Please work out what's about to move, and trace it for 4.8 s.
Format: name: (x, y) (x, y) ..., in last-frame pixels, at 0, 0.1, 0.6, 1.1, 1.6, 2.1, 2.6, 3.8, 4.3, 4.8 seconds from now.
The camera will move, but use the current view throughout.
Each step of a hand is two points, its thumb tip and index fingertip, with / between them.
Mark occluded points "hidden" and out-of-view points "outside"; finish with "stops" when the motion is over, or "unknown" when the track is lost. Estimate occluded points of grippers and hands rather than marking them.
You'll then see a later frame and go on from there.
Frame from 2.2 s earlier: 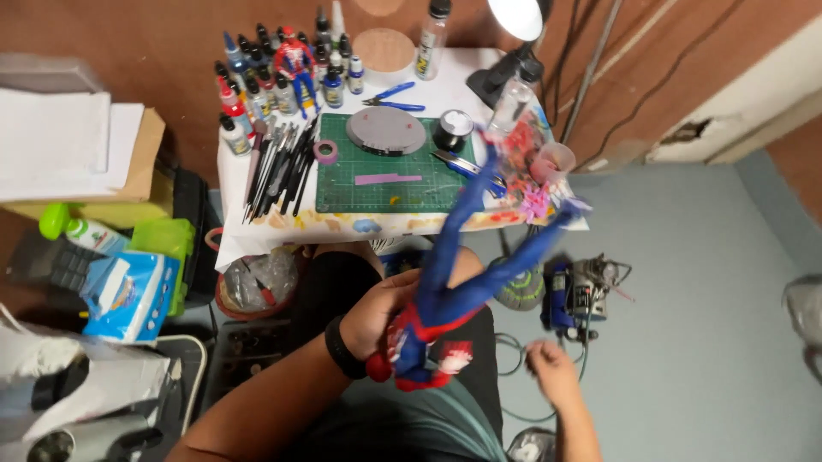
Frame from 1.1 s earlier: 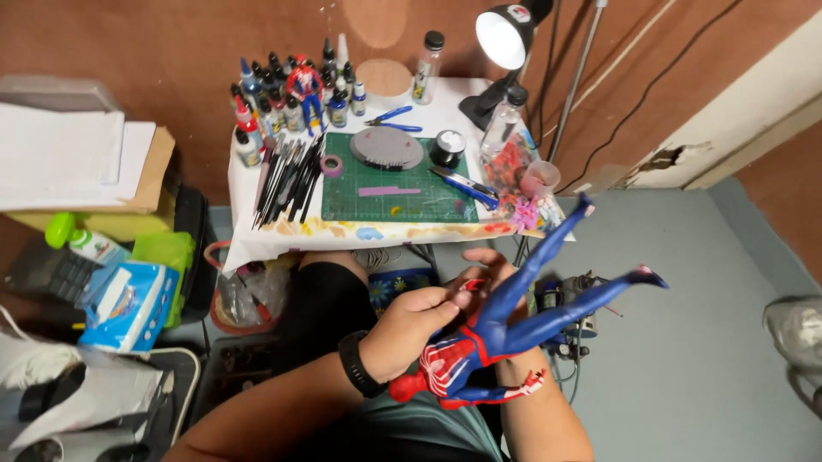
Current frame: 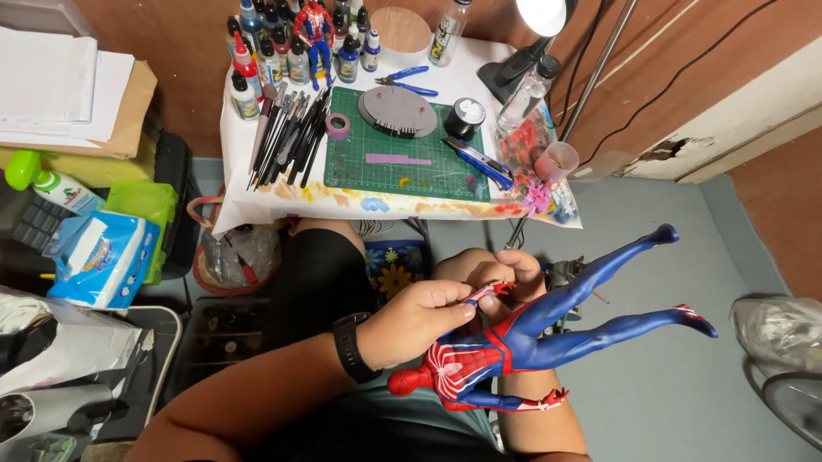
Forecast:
large Spider-Man figure: (503, 352) (506, 352) (508, 358) (525, 363) (524, 366) (514, 366) (516, 368) (506, 362) (495, 303) (485, 277)
left hand: (474, 304)/(489, 301) (475, 304)/(490, 301) (479, 311)/(492, 309) (472, 334)/(490, 317) (472, 337)/(479, 314) (477, 329)/(476, 320) (481, 334)/(487, 319) (473, 314)/(484, 317) (453, 282)/(464, 279) (460, 295)/(460, 278)
right hand: (473, 298)/(500, 250) (480, 300)/(505, 253) (475, 322)/(513, 262) (478, 333)/(493, 287) (483, 335)/(491, 294) (488, 329)/(499, 310) (496, 334)/(504, 321) (491, 312)/(504, 280) (576, 302)/(566, 300) (501, 326)/(507, 322)

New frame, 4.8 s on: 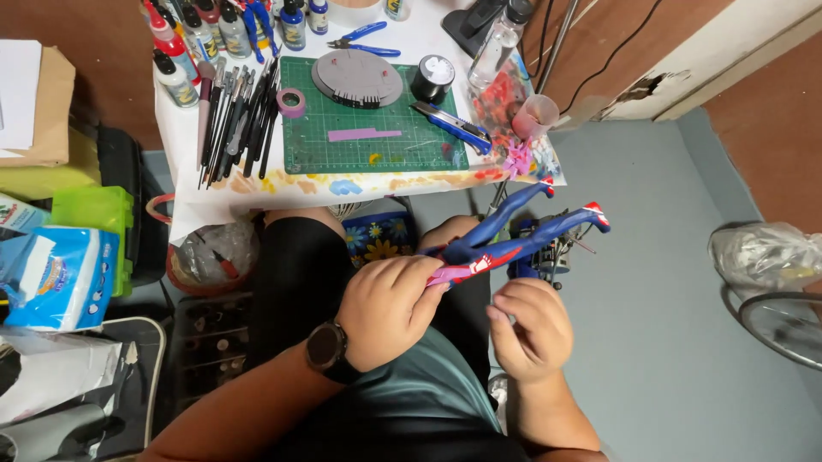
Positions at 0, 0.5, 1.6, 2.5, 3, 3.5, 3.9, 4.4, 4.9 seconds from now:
large Spider-Man figure: (469, 257) (459, 248) (451, 294) (454, 296) (454, 303) (459, 315) stops
left hand: (444, 280)/(442, 261) (444, 279)/(437, 255) (438, 277)/(440, 268) (440, 286)/(438, 279) (438, 292)/(437, 283) (441, 300)/(441, 294) stops
right hand: (491, 305)/(496, 300) (466, 290)/(467, 286) (464, 273)/(469, 258) (462, 276)/(465, 271) (464, 282)/(467, 278) (472, 289)/(467, 288) (470, 289)/(466, 291) (463, 300)/(462, 295) (465, 303)/(463, 294)

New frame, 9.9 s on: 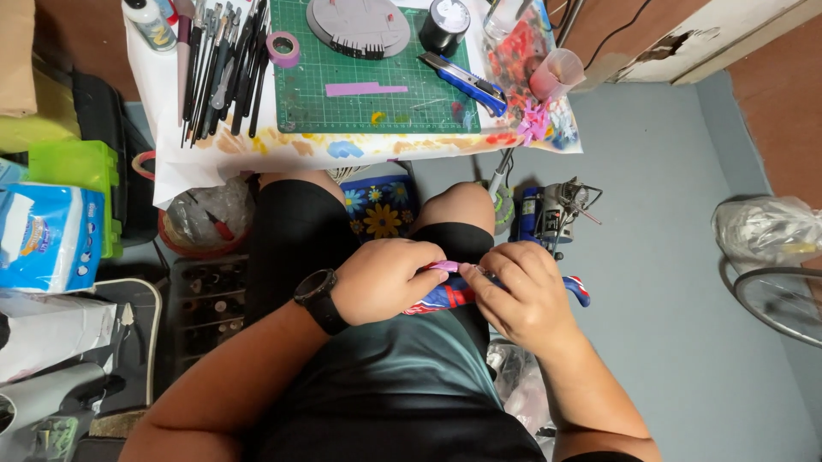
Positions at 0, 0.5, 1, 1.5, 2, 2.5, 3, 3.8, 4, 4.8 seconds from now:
large Spider-Man figure: (455, 294) (453, 289) (456, 250) (447, 227) (441, 203) (450, 193) (453, 190) (445, 196) (439, 209) (432, 209)
left hand: (441, 273)/(443, 265) (439, 264)/(442, 263) (423, 221)/(429, 238) (407, 200)/(418, 203) (393, 191)/(401, 186) (397, 202)/(405, 195) (401, 205)/(407, 196) (403, 209)/(404, 196) (390, 196)/(406, 203) (389, 193)/(401, 192)
right hand: (472, 283)/(465, 271) (480, 283)/(468, 264) (562, 422)/(559, 444) (510, 370)/(499, 378) (423, 279)/(428, 264) (403, 270)/(414, 240) (412, 268)/(425, 235) (522, 297)/(497, 266) (485, 300)/(476, 274) (492, 284)/(499, 254)

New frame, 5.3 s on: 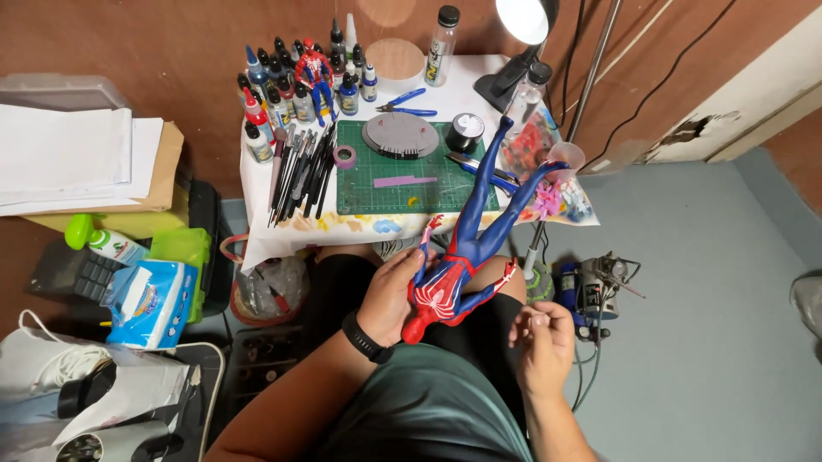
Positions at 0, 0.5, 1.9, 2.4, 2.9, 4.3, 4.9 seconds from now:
large Spider-Man figure: (459, 262) (452, 268) (414, 311) stops
blue utility knife: (473, 168) (473, 168) (473, 168) (473, 168) (471, 163) (413, 193) (472, 166)
left hand: (421, 252)/(433, 254) (415, 252)/(427, 255) (402, 258)/(406, 256) (330, 286)/(340, 284) (343, 267)/(348, 265) (412, 202)/(407, 180) (409, 201)/(408, 181)
right hand: (539, 316)/(539, 310) (544, 311)/(543, 305) (445, 182)/(441, 180) (444, 183)/(445, 181) (496, 181)/(510, 167) (443, 217)/(443, 190) (499, 182)/(501, 168)

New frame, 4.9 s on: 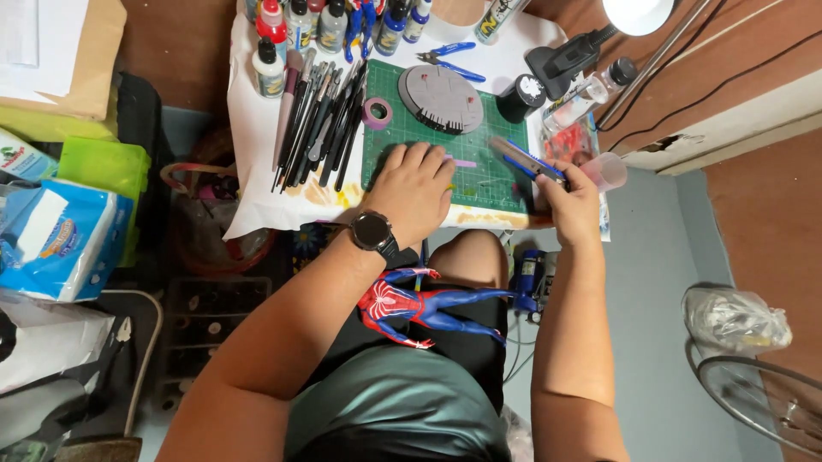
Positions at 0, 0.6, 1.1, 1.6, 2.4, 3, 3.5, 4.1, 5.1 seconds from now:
blue utility knife: (529, 162) (519, 175) (520, 175) (522, 175) (534, 164) (530, 162) (524, 160) (526, 159) (550, 168)
thin strip of purple masking tape: (464, 163) (464, 163) (464, 163) (464, 163) hidden hidden hidden hidden (522, 199)
left hand: (450, 188)/(453, 163) (459, 184)/(471, 164) (459, 185)/(472, 164) (459, 187)/(472, 165) (465, 156)/(464, 163) (479, 152)/(469, 161) (486, 149)/(481, 147) (474, 159)/(467, 156) (503, 196)/(515, 195)
right hand: (538, 179)/(544, 163) (535, 187)/(539, 172) (536, 184)/(539, 170) (534, 189)/(538, 172) (539, 181)/(546, 164) (531, 177)/(543, 157) (523, 179)/(536, 159) (524, 176)/(538, 158) (510, 209)/(517, 200)

